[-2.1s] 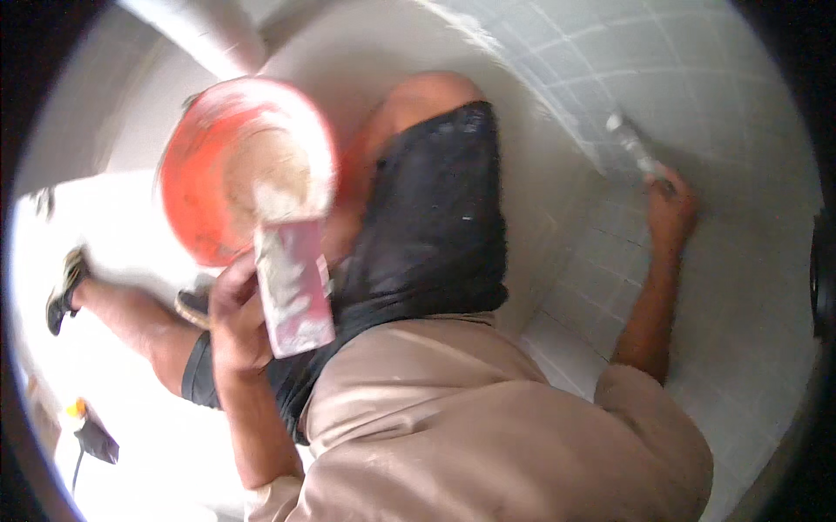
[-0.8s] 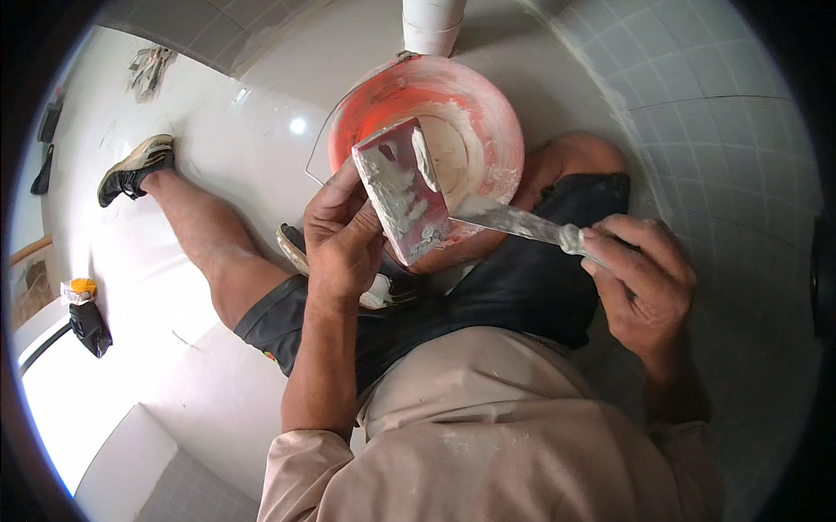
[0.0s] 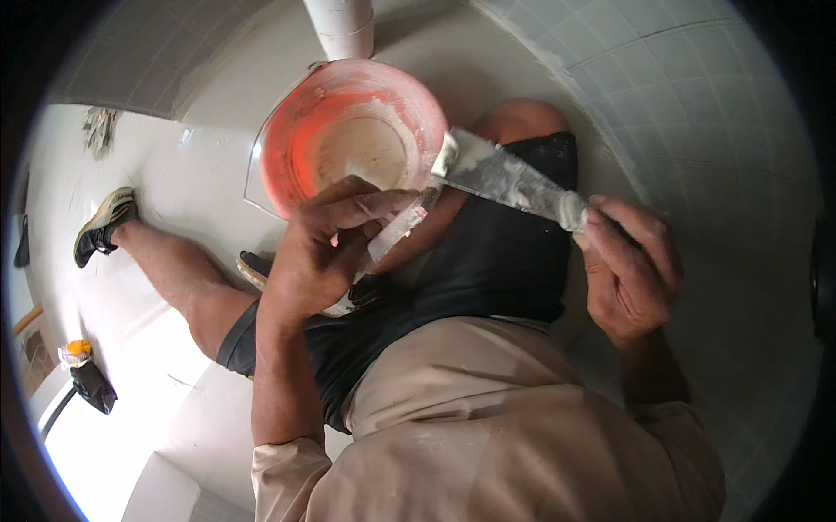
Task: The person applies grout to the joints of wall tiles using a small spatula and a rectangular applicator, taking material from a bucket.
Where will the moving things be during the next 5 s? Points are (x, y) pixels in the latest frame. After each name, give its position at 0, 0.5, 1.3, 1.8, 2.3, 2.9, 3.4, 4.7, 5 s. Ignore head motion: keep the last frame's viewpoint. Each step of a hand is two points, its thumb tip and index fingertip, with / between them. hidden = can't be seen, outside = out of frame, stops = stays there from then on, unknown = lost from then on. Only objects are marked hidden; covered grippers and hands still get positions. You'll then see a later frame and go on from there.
metal putty knife: (536, 193) (677, 226) (666, 224) (666, 230) (660, 216) (675, 233) (496, 208) (629, 171) (688, 224)
pink rectangular grout float: (401, 227) (335, 259) (339, 265) (347, 263) (349, 267) (352, 258) (437, 212) (445, 246) (385, 262)
left hand: (375, 229)/(408, 198) (316, 259)/(316, 215) (314, 268)/(318, 221) (322, 268)/(326, 220) (325, 272)/(329, 225) (329, 264)/(334, 220) (426, 213)/(432, 170) (420, 243)/(452, 200) (365, 255)/(381, 219)
right hand: (593, 228)/(592, 213) (680, 237)/(684, 225) (677, 236)/(680, 233) (668, 242)/(670, 237) (672, 226)/(673, 225) (683, 245)/(685, 238) (562, 231)/(538, 207) (667, 214)/(671, 198) (692, 239)/(698, 228)

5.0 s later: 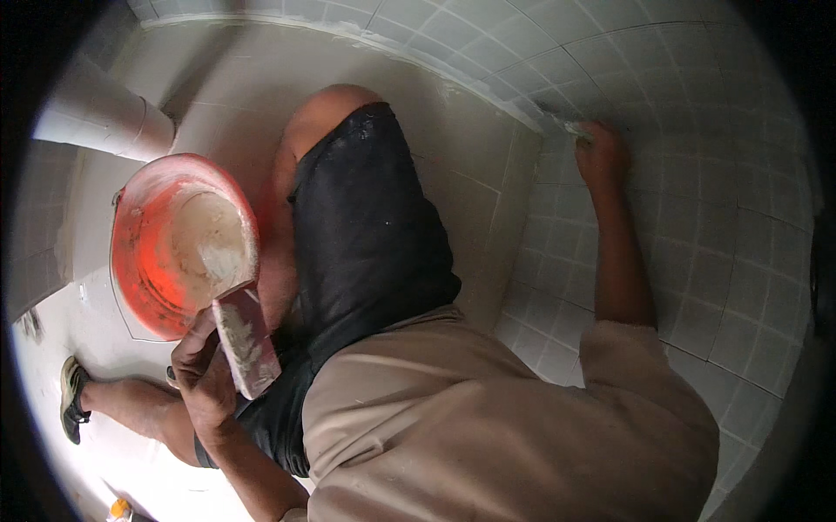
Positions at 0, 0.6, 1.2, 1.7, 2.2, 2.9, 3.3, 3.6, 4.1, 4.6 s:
metal putty knife: (570, 125) (557, 137) (554, 139) (554, 137) (528, 109) (216, 220) (200, 233) (209, 253) (230, 210) (243, 221)
pink rectangular grout float: (246, 341) (243, 341) (246, 341) (244, 339) (234, 341) (199, 354) (211, 337) (217, 335) (221, 328) (231, 328)
left hand: (228, 344)/(222, 307) (224, 346)/(215, 309) (227, 345)/(218, 308) (226, 348)/(215, 311) (226, 347)/(214, 312) (200, 367)/(179, 339) (206, 346)/(185, 315) (212, 343)/(190, 311) (219, 334)/(199, 307) (225, 332)/(210, 306)
right hand: (582, 138)/(584, 123) (573, 142)/(571, 133) (569, 148)/(567, 138) (566, 148)/(566, 137) (544, 121)/(544, 110) (235, 210)/(228, 195) (213, 228)/(210, 220) (227, 243)/(218, 239) (252, 216)/(259, 205) (264, 217)/(258, 209)

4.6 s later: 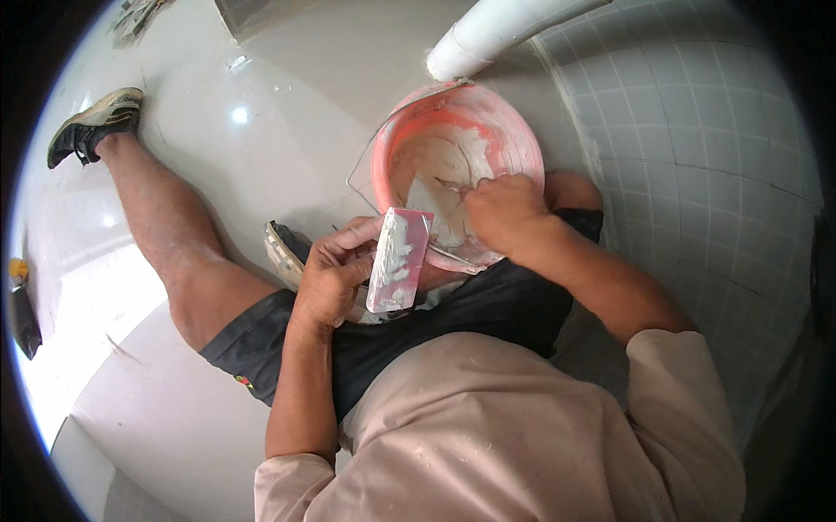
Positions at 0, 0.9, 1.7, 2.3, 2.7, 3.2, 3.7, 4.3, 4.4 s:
metal putty knife: (460, 191) (464, 148) (432, 163) (438, 213) (495, 201) (494, 201) (490, 189) hidden hidden
pink rectangular grout float: (400, 260) (400, 259) (394, 255) (393, 255) (376, 286) (465, 218) (443, 214) (524, 227) (539, 235)
left hand: (390, 258)/(396, 221) (391, 259)/(401, 223) (382, 252)/(392, 217) (381, 250)/(389, 216) (373, 284)/(371, 240) (454, 229)/(454, 180) (435, 222)/(427, 171) (518, 230)/(518, 181) (525, 236)/(527, 189)
right hand: (487, 209)/(477, 197) (483, 170)/(481, 163) (457, 190)/(452, 183) (465, 220)/(445, 213) (526, 222)/(501, 196) (531, 243)/(527, 201) (527, 238)/(517, 190) (567, 241)/(540, 219) (574, 251)/(545, 222)

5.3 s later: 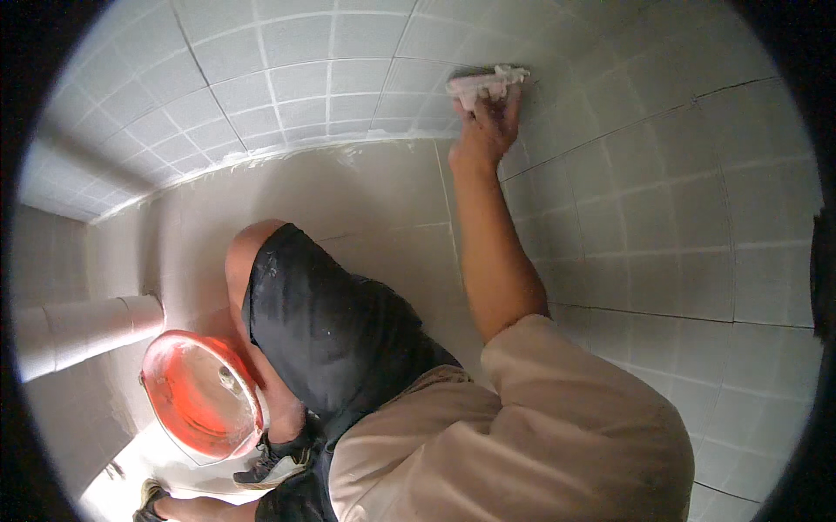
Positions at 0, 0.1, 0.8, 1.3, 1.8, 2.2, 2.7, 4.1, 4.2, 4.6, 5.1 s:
pink rectangular grout float: (486, 85) (474, 77) (500, 116) (485, 111) (474, 85) (400, 112) (459, 95) hidden outside outside hidden
left hand: (178, 520)/(170, 512) (176, 515)/(170, 509) (179, 518)/(176, 513) (181, 521)/(178, 518) outside outside (233, 511)/(232, 507) (207, 429)/(205, 425) (202, 439)/(199, 436) (193, 451)/(190, 448) (183, 460)/(181, 458)
right hand: (479, 95)/(516, 81) (461, 88)/(487, 73) (501, 111)/(502, 99) (499, 106)/(503, 92) (479, 88)/(478, 74) (405, 114)/(408, 97) (475, 87)/(473, 76) unknown

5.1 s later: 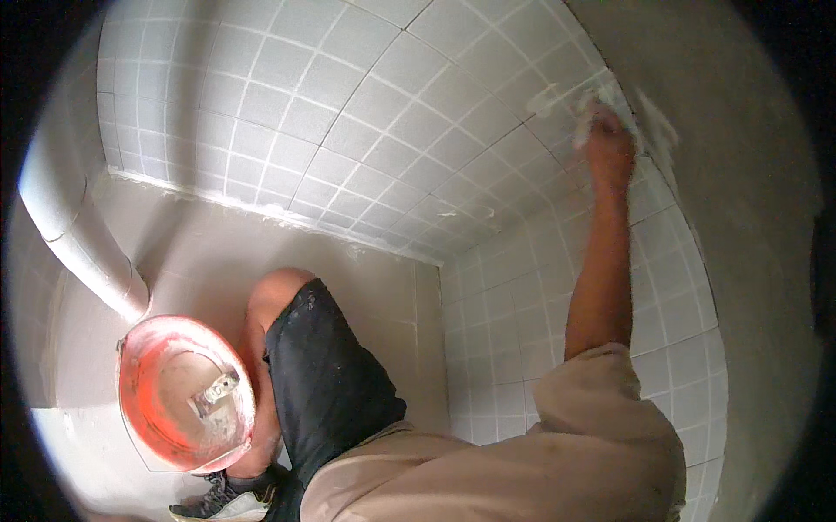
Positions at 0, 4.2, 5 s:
pink rectangular grout float: (594, 117) (540, 153) (285, 392)
right hand: (583, 112)/(586, 105) (533, 157)/(536, 139) (273, 366)/(250, 384)

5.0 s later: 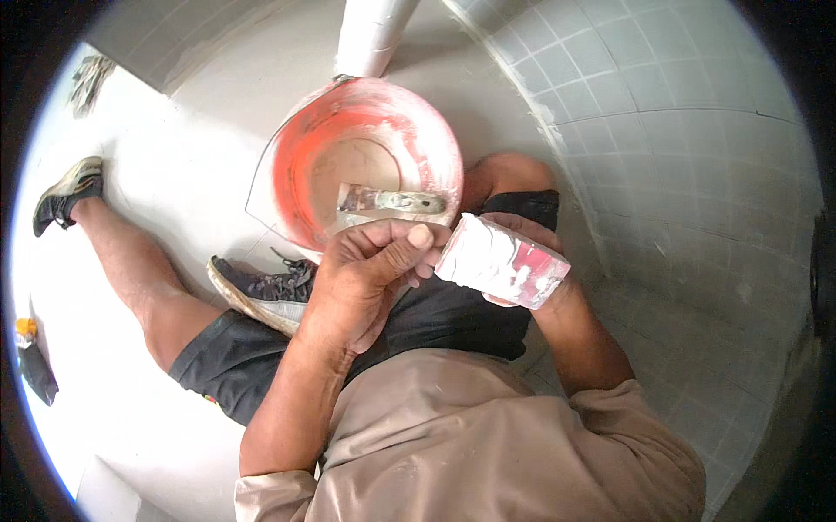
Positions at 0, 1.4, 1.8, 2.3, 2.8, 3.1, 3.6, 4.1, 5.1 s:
pink rectangular grout float: (503, 262) (417, 255) (738, 269) (726, 272) (716, 286) (718, 280) (716, 263) (699, 215) (788, 241)
left hand: (418, 229)/(434, 236) (184, 287)/(184, 276) (188, 222)/(177, 226) (177, 216)/(164, 221) (172, 213)/(159, 220) (168, 216)/(154, 220) (168, 217)/(151, 221) (172, 216)/(153, 214) (168, 226)/(149, 221)
right hand: (518, 233)/(471, 226) (437, 213)/(396, 216) (741, 271)/(745, 268) (721, 279)/(727, 273) (719, 288)/(727, 286) (716, 280)/(718, 278) (725, 263)/(722, 258) (716, 229)/(729, 220) (784, 247)/(798, 239)

